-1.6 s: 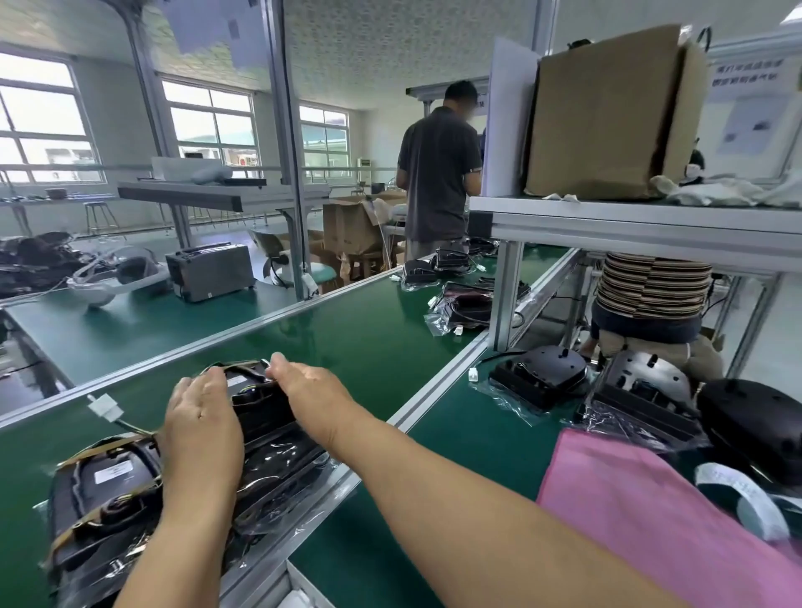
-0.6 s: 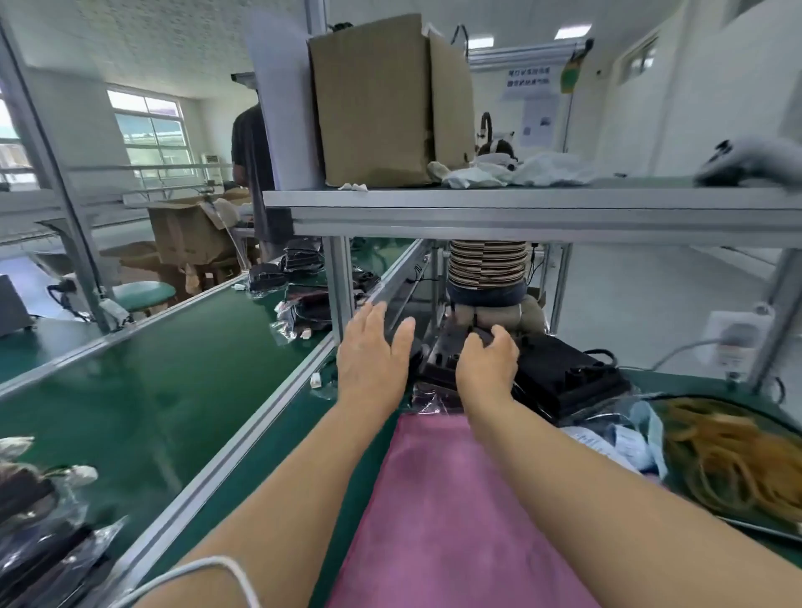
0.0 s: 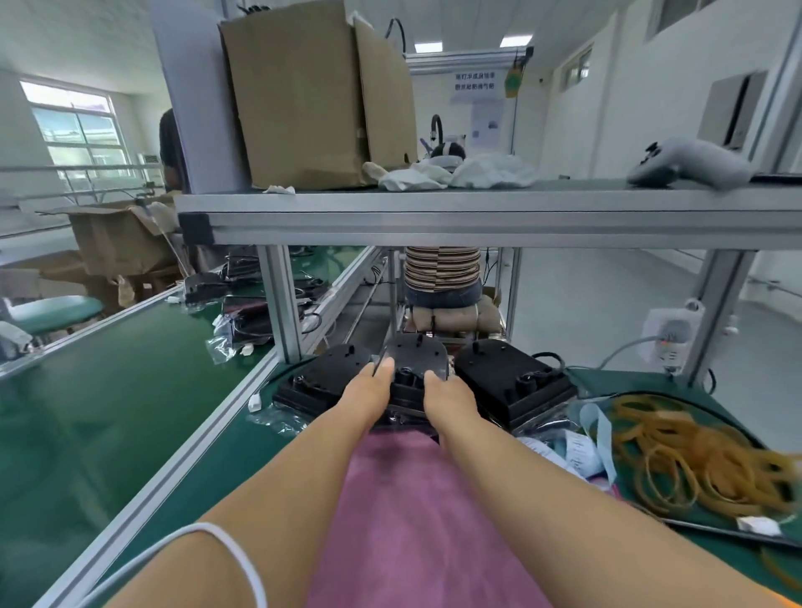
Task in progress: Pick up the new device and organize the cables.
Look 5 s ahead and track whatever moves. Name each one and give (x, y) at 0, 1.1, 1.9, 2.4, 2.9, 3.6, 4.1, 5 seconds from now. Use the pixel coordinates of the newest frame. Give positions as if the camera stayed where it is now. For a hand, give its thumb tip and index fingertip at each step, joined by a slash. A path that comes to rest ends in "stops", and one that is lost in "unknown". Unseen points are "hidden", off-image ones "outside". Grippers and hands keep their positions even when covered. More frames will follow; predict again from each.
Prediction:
black and red lamp device with cable: (412, 371) (430, 555) (452, 596) (448, 586) (448, 600) (449, 607) stops
left hand: (389, 358)/(380, 368) outside/(397, 541) outside/(443, 607) (423, 439)/(434, 452) (323, 445)/(347, 462) (415, 558)/(422, 580) (416, 547)/(421, 572) outside
right hand: (432, 372)/(439, 380) (481, 554)/(466, 515) (472, 580)/(457, 489) (476, 585)/(446, 503) outside/(448, 501) (438, 571)/(446, 493) (427, 565)/(451, 485) (424, 574)/(444, 503)

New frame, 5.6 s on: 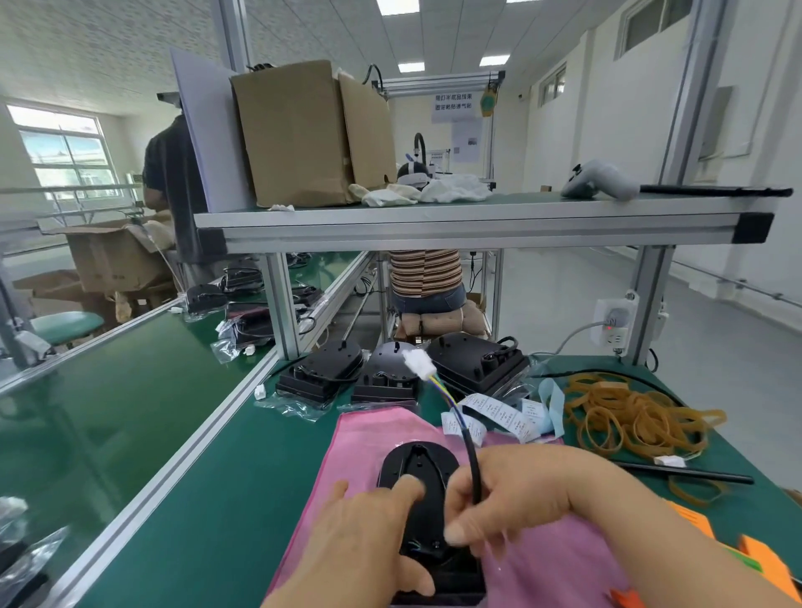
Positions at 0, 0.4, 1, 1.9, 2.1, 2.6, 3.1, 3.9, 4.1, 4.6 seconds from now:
black and red lamp device with cable: (426, 523) (429, 521) (429, 524) (428, 520) (434, 516) (429, 511) (424, 512) (420, 508) (418, 508) (427, 510)
left hand: (420, 575)/(425, 499) (428, 575)/(465, 508) (426, 573)/(451, 512) (421, 477)/(420, 462) (425, 478)/(408, 432) (407, 444)/(425, 440) (400, 434)/(415, 449) (401, 459)/(416, 450) (403, 458)/(415, 449) (403, 441)/(408, 445)
right hand: (446, 540)/(454, 534) (469, 531)/(468, 521) (460, 532)/(455, 521) (448, 483)/(455, 486) (437, 459)/(464, 477) (434, 465)/(429, 434) (425, 472)/(430, 454) (419, 446)/(415, 435) (415, 448)/(408, 450) (449, 429)/(442, 429)

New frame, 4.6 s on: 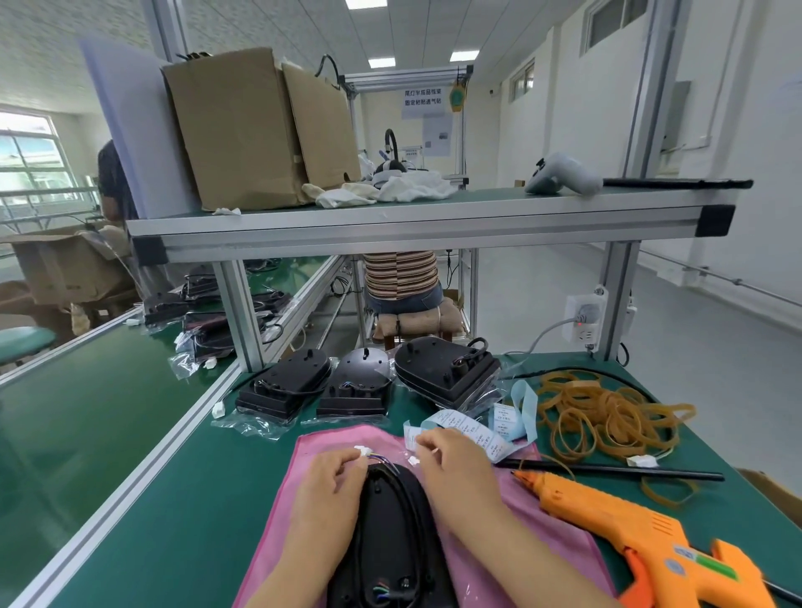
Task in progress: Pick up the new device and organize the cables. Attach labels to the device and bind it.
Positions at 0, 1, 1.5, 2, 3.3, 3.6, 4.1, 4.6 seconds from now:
pale blue label strip: (476, 430) (455, 421) (448, 423) (450, 426) (498, 430) stops
left hand: (367, 460)/(373, 464) (427, 434)/(430, 442) (427, 433)/(421, 403) (441, 425)/(441, 421) (395, 434)/(407, 420) (379, 413)/(390, 428) (394, 431)/(396, 439) (396, 441)/(394, 455)
right hand: (417, 444)/(409, 443) (463, 410)/(463, 391) (435, 411)/(430, 419) (436, 439)/(431, 437) (404, 426)/(402, 411) (419, 421)/(409, 399) (422, 428)/(398, 411) (415, 432)/(413, 402)

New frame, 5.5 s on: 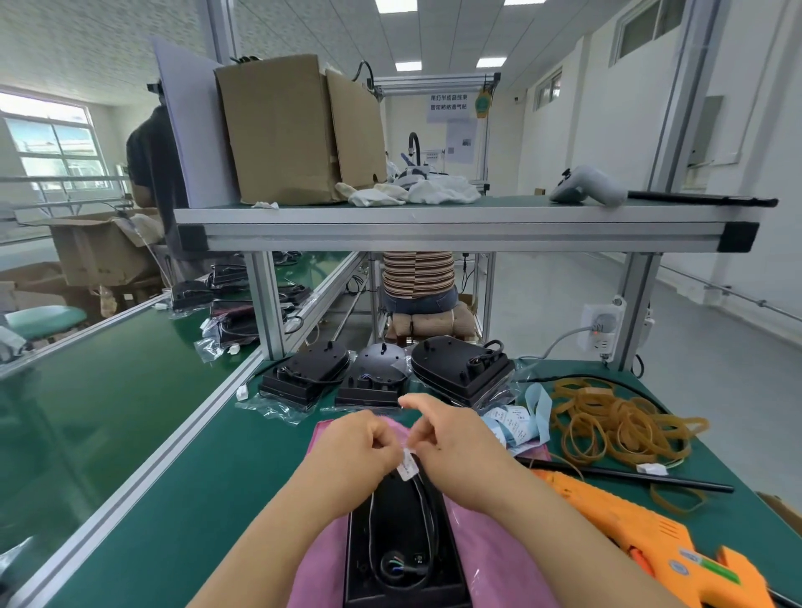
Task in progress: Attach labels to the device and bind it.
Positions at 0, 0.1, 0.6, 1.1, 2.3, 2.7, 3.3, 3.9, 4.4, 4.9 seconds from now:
small white label: (407, 465) (395, 460) (394, 488) (399, 487) (395, 489) (398, 490) (398, 490) (398, 490) (398, 490) (411, 493)
tan rubber band: hidden hidden hidden hidden hidden hidden (546, 449) (411, 458) (322, 496) (332, 488)
left hand: (396, 449)/(389, 463) (382, 455)/(375, 467) (388, 494)/(381, 499) (388, 482)/(379, 492) (411, 485)/(389, 462) (407, 489)/(391, 461) (405, 485)/(385, 459) (399, 414)/(418, 446) (323, 476)/(336, 489) (341, 460)/(359, 463)
right hand: (419, 438)/(393, 394) (429, 428)/(413, 391) (434, 451)/(411, 436) (426, 453)/(407, 440) (408, 470)/(407, 449) (406, 462)/(408, 458) (563, 445)/(548, 439) (396, 440)/(399, 428) (418, 451)/(434, 476) (422, 478)/(447, 475)

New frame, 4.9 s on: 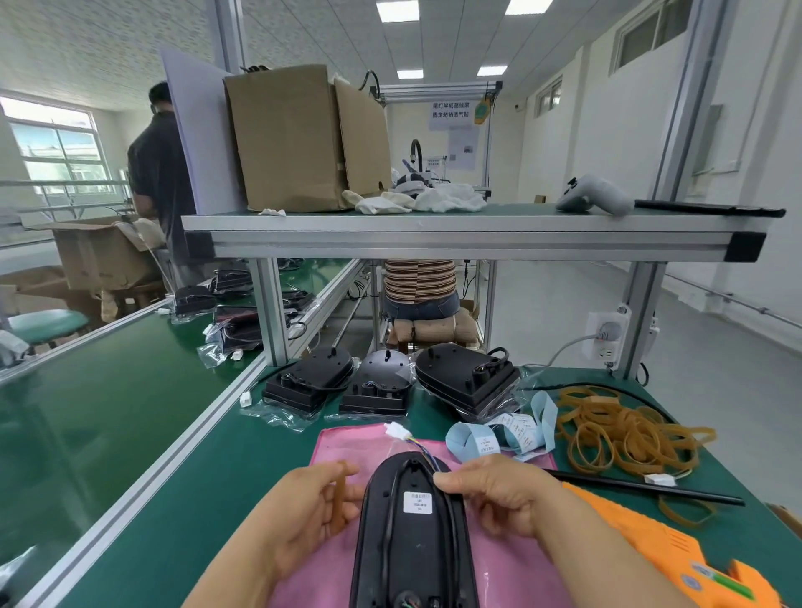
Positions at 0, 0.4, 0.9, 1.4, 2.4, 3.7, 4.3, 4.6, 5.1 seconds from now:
black and red lamp device with cable: (414, 537) (425, 531) (427, 519) (428, 516) (440, 522) (439, 532) (438, 540) (440, 537) (439, 521)
small white label: (417, 503) (435, 501) (433, 496) (430, 488) (441, 495) (444, 509) (444, 517) (443, 513) (439, 501)
tan rubber band: (338, 498) (350, 477) (332, 440) (347, 450) (407, 454) (475, 477) (470, 499) (471, 496) (430, 484)
left hand: (347, 469)/(365, 472) (349, 447)/(376, 449) (357, 428)/(364, 445) (390, 463)/(404, 427) (440, 481)/(445, 416) (437, 486)/(444, 425) (436, 494)/(448, 434) (436, 488)/(453, 430) (406, 477)/(414, 432)
right hand: (429, 488)/(454, 485) (452, 499)/(428, 456) (445, 469)/(422, 370) (438, 458)/(425, 365) (446, 461)/(436, 427) (520, 443)/(507, 438) (506, 484)/(500, 468) (487, 465)/(490, 451) (449, 495)/(441, 428)

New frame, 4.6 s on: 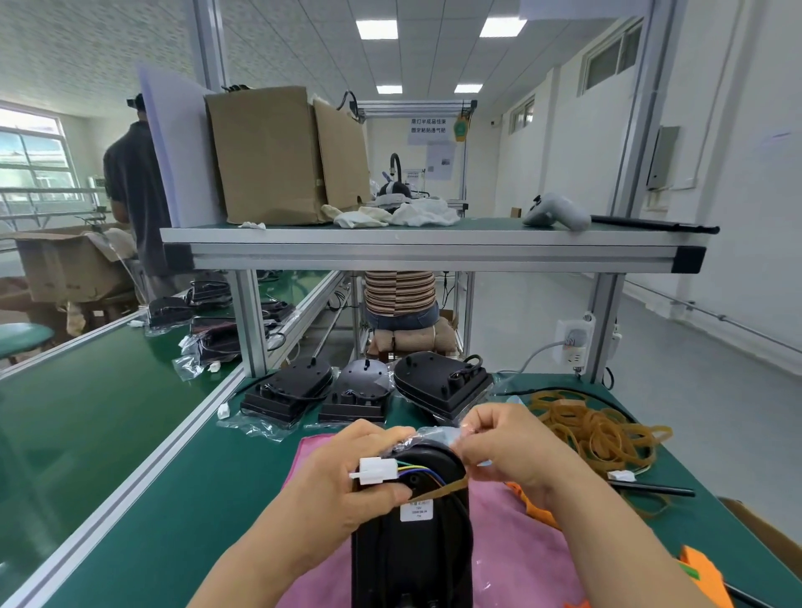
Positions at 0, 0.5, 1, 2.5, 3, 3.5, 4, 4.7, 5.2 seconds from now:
black and red lamp device with cable: (412, 529) (413, 516) (407, 514) (402, 503) (405, 536) (402, 513) (395, 513) (398, 515) (397, 506)
small white label: (416, 509) (414, 500) (412, 489) hidden hidden hidden hidden hidden hidden
tan rubber band: (441, 490) (403, 481) (388, 471) (408, 564) (406, 598) (404, 545) (396, 543) (400, 544) (405, 558)
tan rubber band: hidden hidden hidden (546, 424) (573, 428) (463, 400) (398, 443) (311, 449) (295, 480)
left hand: (410, 486)/(425, 431) (382, 478)/(390, 435) (330, 466)/(357, 443) (372, 454)/(379, 487) (385, 495)/(385, 531) (379, 458)/(382, 498) (362, 396)/(361, 442) (298, 418)/(329, 429) (312, 465)/(321, 471)
right hand: (459, 464)/(461, 450) (423, 494)/(416, 431) (418, 478)/(417, 413) (541, 422)/(540, 431) (567, 431)/(567, 435) (475, 389)/(478, 386) (406, 429)/(408, 429) (417, 451)/(434, 480) (399, 468)/(400, 472)

